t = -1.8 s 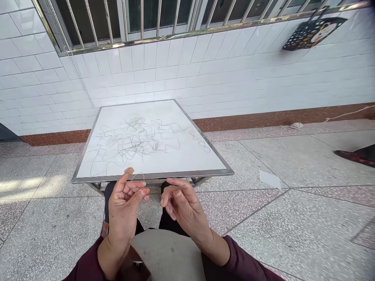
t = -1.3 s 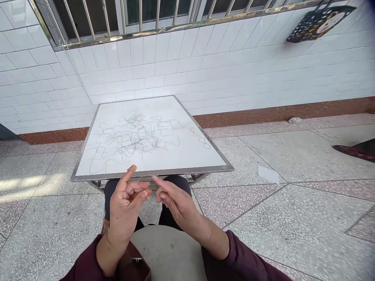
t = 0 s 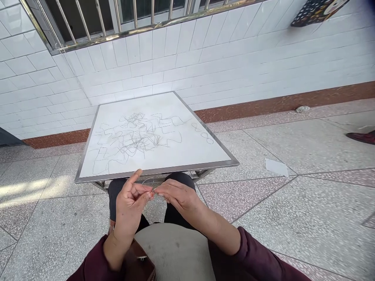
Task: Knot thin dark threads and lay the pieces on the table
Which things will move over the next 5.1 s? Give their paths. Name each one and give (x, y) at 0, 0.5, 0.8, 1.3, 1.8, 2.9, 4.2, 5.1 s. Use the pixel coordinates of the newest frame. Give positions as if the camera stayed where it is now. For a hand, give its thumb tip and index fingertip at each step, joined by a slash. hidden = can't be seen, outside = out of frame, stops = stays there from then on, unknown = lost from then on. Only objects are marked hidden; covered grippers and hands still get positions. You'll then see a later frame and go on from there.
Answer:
thin dark thread: (152, 188) (153, 191) (153, 192) (153, 193) (151, 192) (152, 197) stops
left hand: (152, 191)/(140, 171) (149, 189)/(142, 176) (146, 189)/(140, 176) (148, 190)/(144, 177) (147, 190)/(140, 175) (153, 197)/(145, 180) (156, 197)/(150, 183) (154, 198)/(153, 188)
right hand: (161, 193)/(153, 194) (157, 193)/(156, 191) (158, 190)/(156, 198) (158, 193)/(159, 198) (157, 193)/(157, 197) (154, 198)/(153, 194) (152, 195)/(153, 197) (151, 192)/(154, 198)

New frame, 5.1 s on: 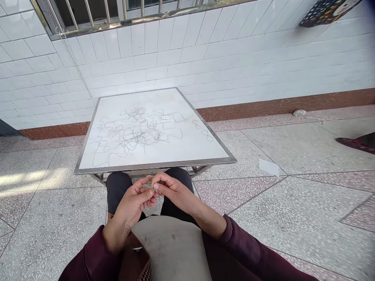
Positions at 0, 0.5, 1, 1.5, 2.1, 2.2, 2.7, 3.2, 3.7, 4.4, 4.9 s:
left hand: (156, 189)/(154, 180) (158, 193)/(154, 178) (155, 192)/(151, 175) (154, 191)/(149, 175) (155, 194)/(149, 173) (154, 194)/(148, 173) (156, 193)/(150, 174) (150, 190)/(146, 172) (149, 188)/(140, 170) (147, 186)/(137, 170) (146, 183)/(137, 169)
right hand: (154, 184)/(156, 189) (153, 184)/(157, 188) (154, 182)/(156, 188) (153, 186)/(154, 191) (153, 188)/(150, 194) (153, 188)/(151, 194) (157, 189)/(154, 198) (153, 184)/(145, 183) (154, 180)/(153, 184) (158, 177)/(153, 182) (155, 176)/(150, 177)

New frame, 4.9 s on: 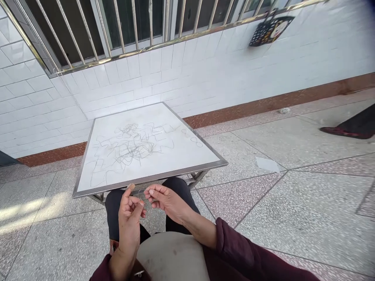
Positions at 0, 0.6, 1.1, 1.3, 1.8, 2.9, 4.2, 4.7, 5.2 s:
thin dark thread: (144, 201) (144, 197) (158, 183) (157, 183) (153, 184) (149, 187) (149, 191) (149, 193) (150, 198)
left hand: (141, 199)/(132, 185) (142, 193)/(129, 183) (155, 181)/(144, 170) (155, 182)/(146, 172) (152, 184)/(146, 177) (148, 189)/(142, 181) (150, 193)/(143, 183) (149, 193)/(142, 184) (151, 196)/(147, 186)
right hand: (148, 190)/(145, 192) (144, 201)/(146, 198) (159, 182)/(160, 183) (161, 183)/(160, 184) (160, 186)/(155, 186) (157, 193)/(148, 193) (156, 196)/(148, 189) (153, 195)/(148, 190) (153, 201)/(146, 193)

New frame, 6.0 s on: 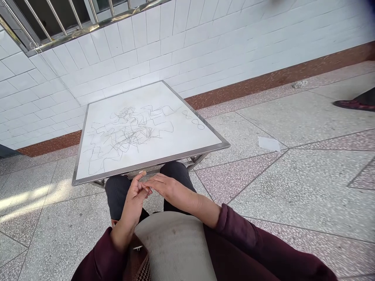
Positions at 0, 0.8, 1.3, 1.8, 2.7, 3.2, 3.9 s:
left hand: (148, 185)/(146, 173) (147, 184)/(144, 173) (141, 183)/(136, 172) (141, 184)/(134, 172) (148, 188)/(142, 172) (149, 190)/(144, 174) (152, 191)/(143, 175)
right hand: (152, 189)/(143, 189) (150, 184)/(146, 188) (147, 191)/(147, 180) (147, 192)/(149, 195) (149, 184)/(146, 181) (151, 186)/(146, 187) (153, 186)/(151, 190)

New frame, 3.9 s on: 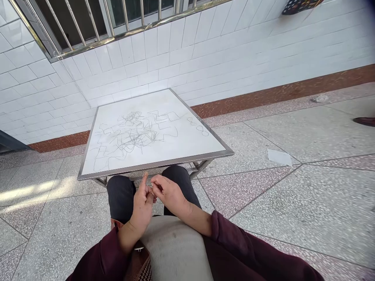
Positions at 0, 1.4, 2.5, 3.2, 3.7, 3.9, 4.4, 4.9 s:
thin dark thread: (150, 188) (151, 185) (151, 183) (152, 180) (151, 181) (150, 182) (148, 184) (152, 179)
left hand: (154, 188)/(146, 174) (151, 185)/(142, 172) (146, 178)/(145, 173) (151, 182)/(146, 174) (149, 183)/(144, 176) (147, 184)/(143, 177) (146, 185)/(141, 178) (144, 188)/(133, 177)
right hand: (155, 184)/(153, 188) (156, 179)/(153, 180) (157, 182)/(155, 185) (159, 181)/(155, 181) (159, 185)/(153, 182) (158, 188)/(151, 185) (150, 198)/(148, 188) (160, 182)/(154, 185)

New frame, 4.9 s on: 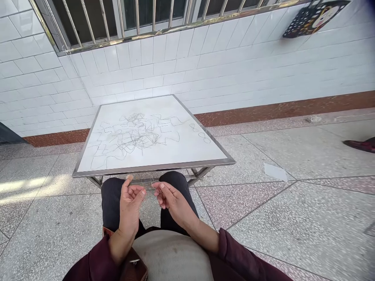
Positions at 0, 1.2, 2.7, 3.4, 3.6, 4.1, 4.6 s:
thin dark thread: (152, 180) (151, 194) (151, 193) (151, 191) (150, 194) (149, 196) (148, 196)
left hand: (144, 189)/(132, 176) (150, 195)/(143, 182) (153, 192)/(147, 178) (151, 192)/(144, 177) (151, 193)/(145, 178) (150, 194)/(145, 180) (148, 193)/(144, 180)
right hand: (160, 183)/(153, 187) (153, 192)/(152, 191) (151, 189)/(155, 191) (155, 189)/(152, 188) (155, 192)/(149, 195) (153, 194)/(149, 202) (153, 192)/(148, 199)

